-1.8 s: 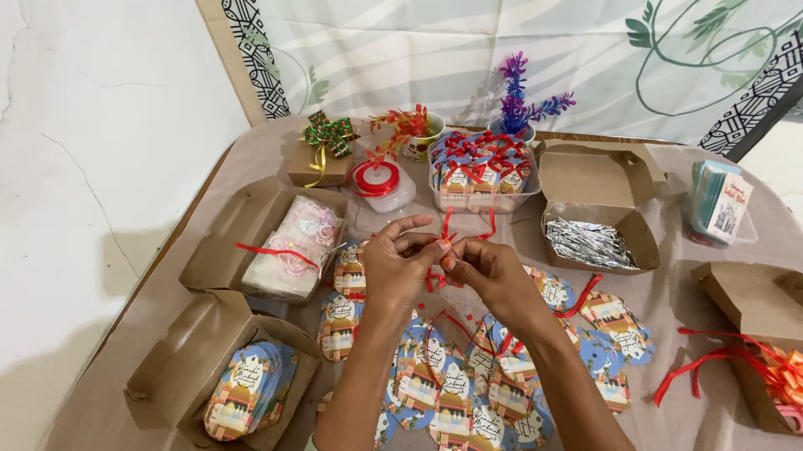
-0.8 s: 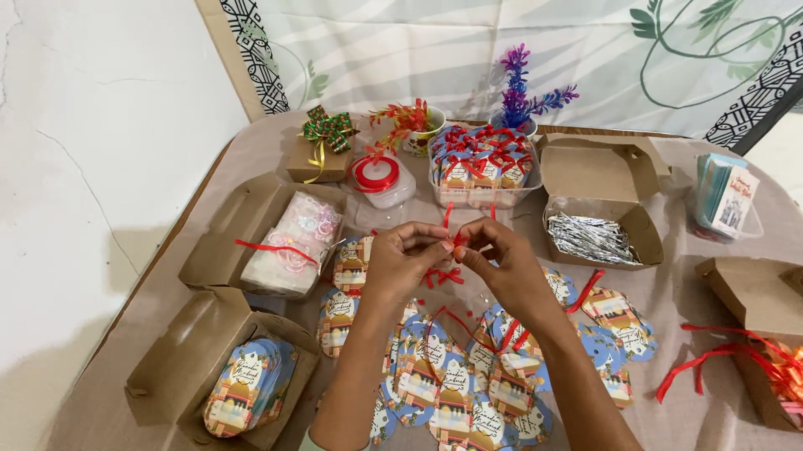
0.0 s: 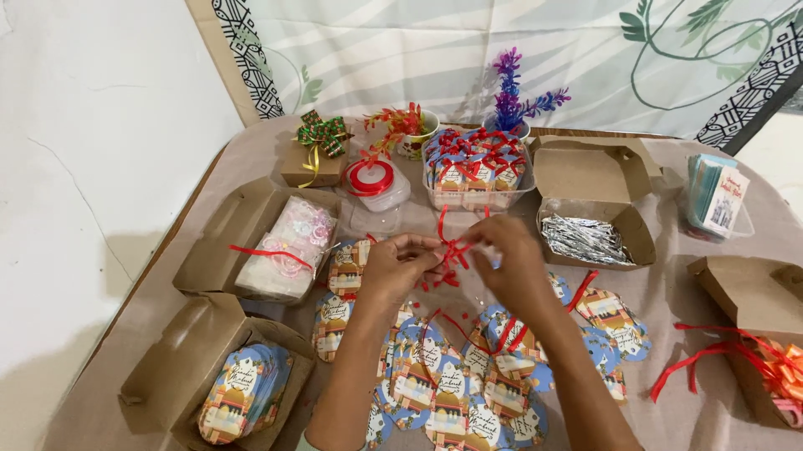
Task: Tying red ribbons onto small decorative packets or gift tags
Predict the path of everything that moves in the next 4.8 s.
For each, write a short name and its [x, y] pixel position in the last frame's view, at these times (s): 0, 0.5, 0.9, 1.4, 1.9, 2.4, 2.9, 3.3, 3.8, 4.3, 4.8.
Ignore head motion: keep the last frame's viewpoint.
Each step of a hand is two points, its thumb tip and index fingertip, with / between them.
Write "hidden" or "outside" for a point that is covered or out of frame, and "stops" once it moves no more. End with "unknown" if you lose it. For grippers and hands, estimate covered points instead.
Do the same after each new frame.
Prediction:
small red ribbon bow: [452, 252] [454, 282] [455, 276] [457, 270] [459, 263] stops
left hand: [440, 256]/[440, 244] [446, 285]/[455, 270] [454, 298]/[466, 286] [457, 285]/[466, 268] [455, 274]/[463, 262] stops
right hand: [472, 253]/[467, 243] [580, 250]/[580, 245] [582, 254]/[577, 251] [591, 242]/[586, 240] [591, 234]/[589, 227] [586, 227]/[591, 224] [580, 223]/[585, 221] [568, 216]/[572, 217] [597, 242]/[606, 222] [587, 253]/[583, 251] [591, 248]/[590, 244]

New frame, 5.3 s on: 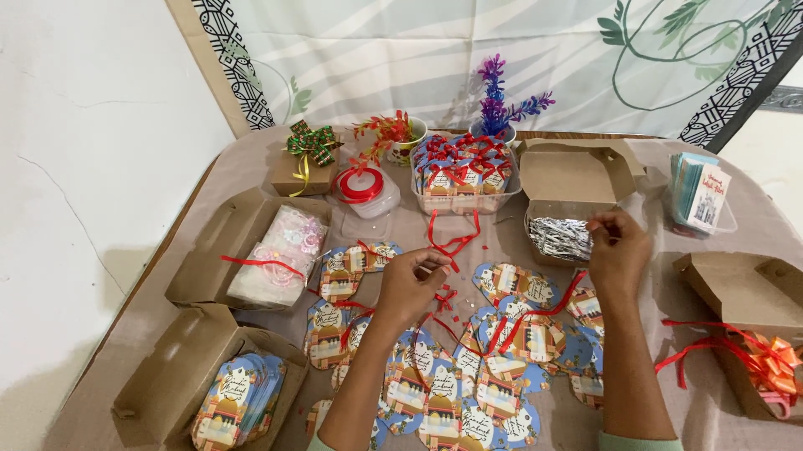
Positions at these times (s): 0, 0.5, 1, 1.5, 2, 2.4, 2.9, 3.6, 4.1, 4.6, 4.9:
small red ribbon bow: [448, 264] [448, 264] [448, 263] [441, 259] [439, 262] [439, 262] [438, 261] [437, 261] [436, 255] [437, 265] [438, 284]
silver twist tie: hidden hidden hidden hidden hidden hidden hidden [572, 193] [440, 250] [456, 248] [465, 246]
left hand: [442, 272]/[449, 262] [441, 272]/[448, 263] [441, 273]/[448, 263] [438, 266]/[443, 259] [435, 268]/[441, 260] [438, 266]/[442, 261] [432, 268]/[440, 260] [438, 266]/[440, 260] [433, 254]/[433, 248] [433, 262]/[429, 256] [437, 289]/[443, 277]
right hand: [595, 226]/[591, 220] [579, 217]/[593, 198] [589, 241]/[586, 239] [567, 229]/[570, 238] [580, 231]/[576, 227] [595, 222]/[580, 221] [582, 243]/[581, 239] [576, 207]/[573, 206] [440, 272]/[434, 265] [441, 275]/[439, 272] [468, 254]/[466, 255]

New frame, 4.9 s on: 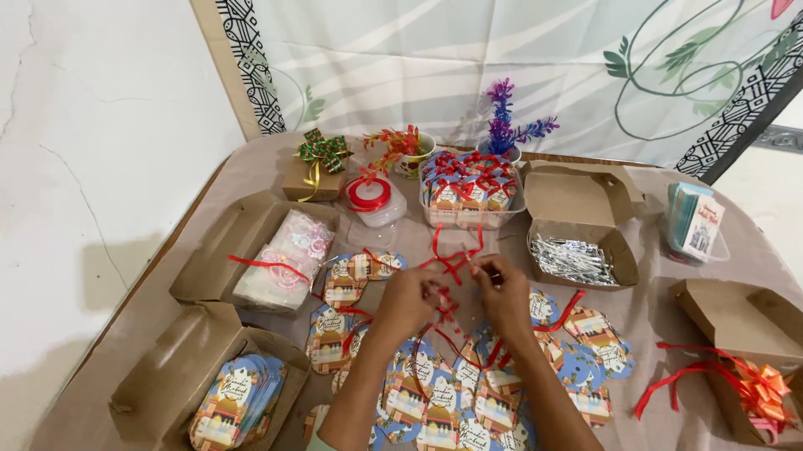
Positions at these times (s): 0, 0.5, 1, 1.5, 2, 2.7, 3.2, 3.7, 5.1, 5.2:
small red ribbon bow: [442, 296] [450, 302] [442, 269] [441, 269] [445, 267] [451, 273] stops
silver twist tie: [469, 259] [470, 255] [452, 268] [438, 273] [441, 271] [443, 268] [444, 265] [441, 262] hidden hidden
left hand: [440, 300]/[447, 288] [445, 316]/[444, 311] [433, 277]/[434, 267] [435, 275]/[430, 262] [440, 273]/[431, 262] [450, 278]/[445, 266] [447, 273]/[440, 265] [443, 271]/[435, 260] [455, 290]/[449, 270] [455, 288]/[449, 269]
right hand: [472, 268]/[470, 268] [472, 266]/[472, 267] [457, 269]/[455, 265] [444, 284]/[445, 274] [444, 283]/[450, 264] [456, 280]/[459, 258] [450, 282]/[451, 274] [445, 280]/[446, 277] [454, 276]/[461, 260] [456, 275]/[464, 259]

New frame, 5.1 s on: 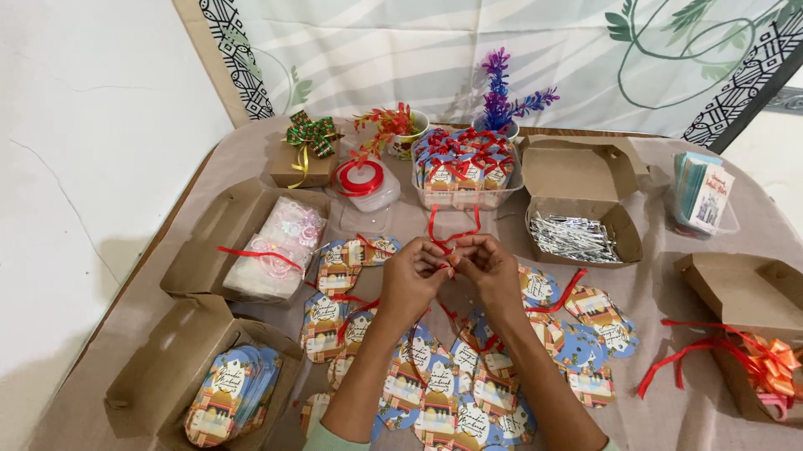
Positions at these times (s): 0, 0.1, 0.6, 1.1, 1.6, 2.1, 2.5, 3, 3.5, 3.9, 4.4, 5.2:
left hand: [451, 273]/[444, 253] [451, 271]/[444, 252] [451, 269]/[443, 251] [445, 267]/[438, 250] [451, 265]/[438, 252] [454, 265]/[441, 251] [445, 256]/[435, 249] stops

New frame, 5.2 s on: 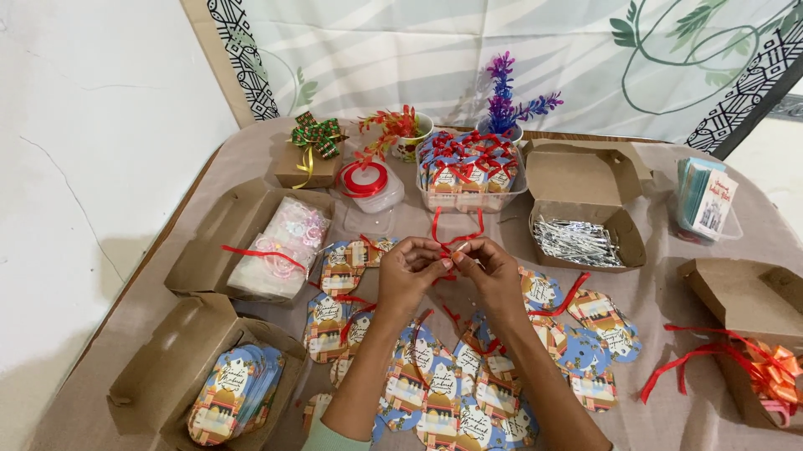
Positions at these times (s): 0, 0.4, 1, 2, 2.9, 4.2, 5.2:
small red ribbon bow: [448, 257] [449, 257] [449, 256] [453, 258] [478, 250] [497, 242] [450, 265]
silver twist tie: [458, 252] [459, 250] hidden hidden [486, 241] [511, 233] hidden
blue mosque-print gift tag: hidden hidden hidden hidden hidden [466, 265] [440, 278]
left hand: [452, 262]/[438, 246] [452, 263]/[440, 249] [449, 262]/[435, 244] [451, 267]/[444, 246] [463, 285]/[462, 271] [452, 270]/[454, 271] [437, 249]/[435, 245]
right hand: [454, 254]/[455, 255] [455, 255]/[455, 257] [451, 255]/[452, 257] [457, 252]/[457, 257] [479, 251]/[478, 252] [503, 236]/[505, 241] [448, 266]/[450, 270]

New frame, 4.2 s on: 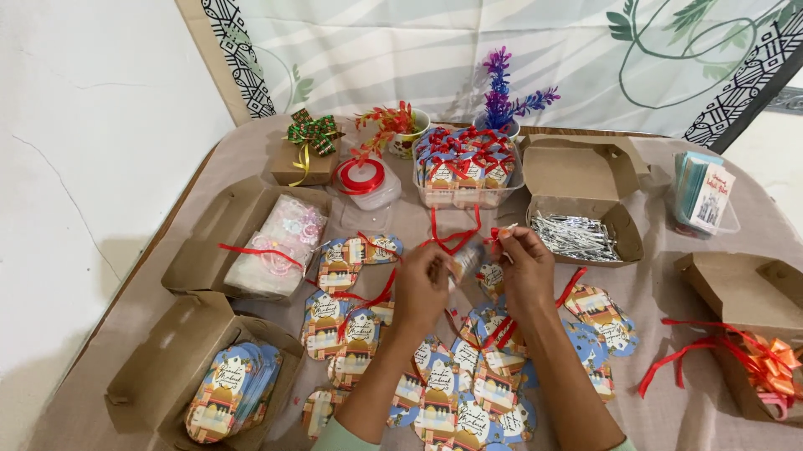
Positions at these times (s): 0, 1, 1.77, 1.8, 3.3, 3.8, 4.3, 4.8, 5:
small red ribbon bow: [494, 238] [447, 262] hidden hidden hidden [449, 262] [450, 257] stops
blue mosque-print gift tag: [463, 262] [437, 275] [446, 271] [445, 272] [452, 267] stops
left hand: [449, 267]/[451, 268] [434, 246]/[432, 242] [436, 256]/[438, 250] [436, 256]/[441, 251] [446, 260]/[442, 243] [444, 255]/[448, 244] stops
right hand: [501, 233]/[503, 237] [446, 263]/[447, 267] [444, 260]/[443, 262] [444, 261]/[443, 262] [450, 262]/[445, 265] [452, 259]/[450, 258] [450, 263]/[451, 252] [457, 255]/[462, 239] [455, 256]/[460, 236]

